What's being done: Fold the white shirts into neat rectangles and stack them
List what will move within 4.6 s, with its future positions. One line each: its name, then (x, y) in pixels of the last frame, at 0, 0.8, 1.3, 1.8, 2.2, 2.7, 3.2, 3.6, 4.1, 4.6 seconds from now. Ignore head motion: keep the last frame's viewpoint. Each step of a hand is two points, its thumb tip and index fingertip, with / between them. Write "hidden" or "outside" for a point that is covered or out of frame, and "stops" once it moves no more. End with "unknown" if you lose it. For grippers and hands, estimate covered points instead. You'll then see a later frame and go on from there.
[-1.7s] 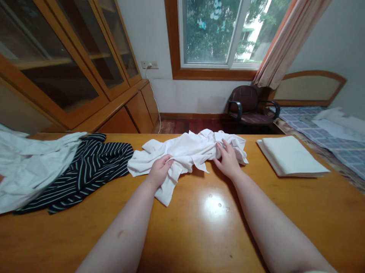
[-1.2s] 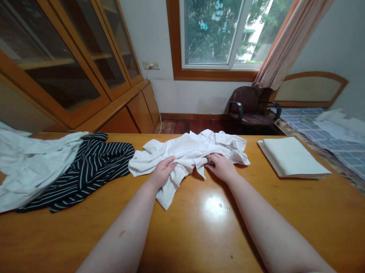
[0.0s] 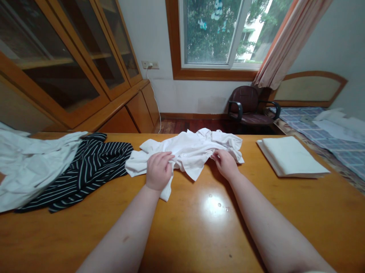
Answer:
white button-up shirt: (187, 149) (188, 150) (189, 157) (191, 165) (191, 165) (192, 164) (191, 161) stops
left hand: (168, 162)/(175, 157) (178, 166)/(180, 168) (187, 181)/(190, 180) (184, 171)/(187, 169) (180, 172)/(179, 160) (175, 169)/(174, 162) (174, 168)/(176, 164) (174, 170)/(171, 159) (175, 168)/(173, 157) (176, 171)/(174, 162)
right hand: (213, 156)/(212, 158) (229, 148)/(230, 149) (216, 156)/(213, 153) (210, 158)/(210, 159) (208, 162)/(209, 156) (216, 156)/(219, 159) (218, 156)/(220, 161) (213, 160)/(217, 152) (212, 161)/(215, 152) (218, 155)/(221, 160)

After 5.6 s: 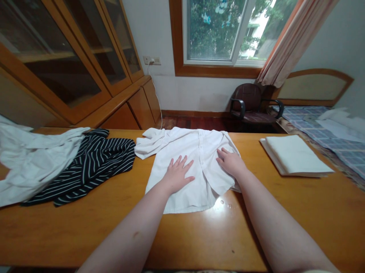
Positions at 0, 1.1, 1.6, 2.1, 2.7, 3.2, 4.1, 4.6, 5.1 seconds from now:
white button-up shirt: (196, 158) (197, 157) (198, 158) (199, 158) (200, 159) (200, 159) (200, 161) (199, 164) (200, 166)
left hand: (194, 177)/(193, 161) (195, 179)/(199, 168) (218, 194)/(218, 192) (211, 188)/(210, 188) (213, 191)/(211, 190) (211, 202)/(212, 202) (207, 213)/(208, 214) (206, 223)/(205, 221) (206, 230)/(207, 228)
right hand: (218, 158)/(217, 150) (241, 160)/(245, 163) (245, 160)/(246, 166) (250, 160)/(249, 163) (250, 168)/(247, 172) (251, 183)/(260, 184) (237, 164)/(235, 163) (237, 180)/(244, 179) (231, 167)/(242, 164)

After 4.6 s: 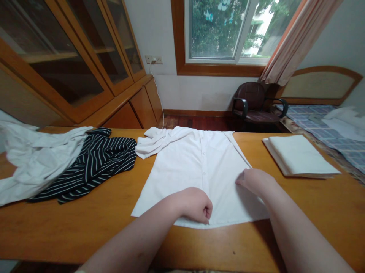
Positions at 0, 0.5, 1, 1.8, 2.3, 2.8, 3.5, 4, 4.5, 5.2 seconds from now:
white button-up shirt: (201, 164) (202, 166) (202, 167) (204, 169) hidden hidden (202, 187) (202, 190) (202, 195) (202, 200)
left hand: (207, 224)/(206, 222) (207, 231)/(208, 229) (211, 233)/(214, 227) (189, 167)/(192, 156) unknown
right hand: (238, 181)/(246, 179) (233, 167)/(244, 164) (222, 167)/(227, 154) (221, 167)/(226, 155) unknown

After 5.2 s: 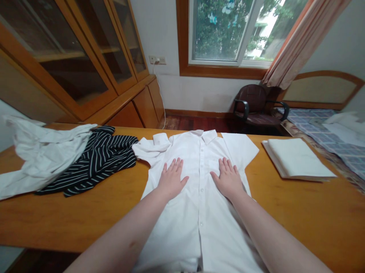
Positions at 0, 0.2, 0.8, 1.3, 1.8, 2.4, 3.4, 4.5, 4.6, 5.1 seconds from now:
left hand: (187, 176)/(183, 161) (187, 180)/(182, 164) (192, 160)/(190, 151) (193, 160)/(191, 150) unknown
right hand: (213, 172)/(221, 160) (213, 174)/(221, 162) (225, 149)/(230, 151) (235, 150)/(234, 151) (233, 143)/(238, 142) (234, 145)/(232, 147) (212, 160)/(208, 160) (243, 148)/(237, 146) (244, 149)/(241, 146) (242, 147)/(243, 148)

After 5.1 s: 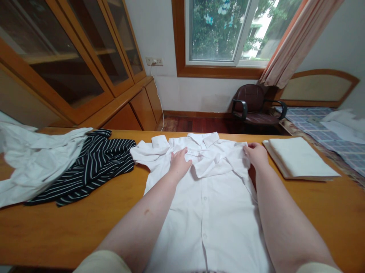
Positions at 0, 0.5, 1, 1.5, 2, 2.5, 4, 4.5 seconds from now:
left hand: (190, 160)/(188, 148) (192, 161)/(190, 150) (191, 159)/(188, 149) (186, 156)/(184, 147) (169, 152)/(167, 148) (167, 151)/(166, 147) (172, 167)/(173, 160) (160, 166)/(166, 160)
right hand: (243, 147)/(244, 148) (230, 154)/(234, 153) (239, 149)/(239, 152) (235, 154)/(237, 155) (247, 145)/(248, 145) (228, 167)/(233, 154) (248, 162)/(248, 157) (248, 163)/(248, 158)

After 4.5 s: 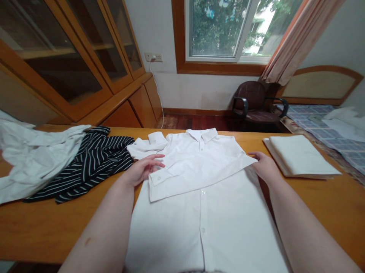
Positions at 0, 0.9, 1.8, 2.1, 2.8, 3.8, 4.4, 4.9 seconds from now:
left hand: (158, 164)/(164, 158) (163, 180)/(162, 184) (156, 202)/(160, 199) (165, 198)/(171, 193) (153, 202)/(165, 197) (172, 169)/(172, 172) (172, 164)/(170, 168) (172, 164)/(170, 167)
right hand: (247, 161)/(248, 156) (245, 165)/(246, 164) (244, 170)/(242, 169) (244, 159)/(246, 166) (241, 162)/(243, 166) (241, 163)/(248, 168) (223, 152)/(228, 143) (221, 148)/(229, 141)

